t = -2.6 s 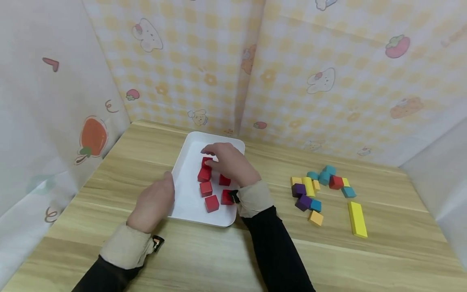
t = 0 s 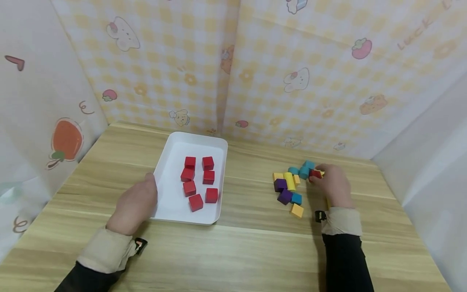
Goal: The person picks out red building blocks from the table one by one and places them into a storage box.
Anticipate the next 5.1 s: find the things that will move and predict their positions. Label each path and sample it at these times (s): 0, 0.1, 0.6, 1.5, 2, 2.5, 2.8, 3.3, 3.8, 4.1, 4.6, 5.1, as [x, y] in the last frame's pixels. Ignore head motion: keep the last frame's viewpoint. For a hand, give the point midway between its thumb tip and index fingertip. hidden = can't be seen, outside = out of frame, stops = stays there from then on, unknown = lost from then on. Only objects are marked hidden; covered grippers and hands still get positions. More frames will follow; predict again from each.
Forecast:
red cube block: [315, 174] [316, 174] [314, 176] [305, 172] [263, 168] [229, 174] [203, 174] [177, 176] [168, 183] stops
right hand: [311, 174] [311, 175] [309, 180] [296, 176] [255, 170] [220, 178] [193, 177] [170, 180] [161, 184] [160, 185] stops

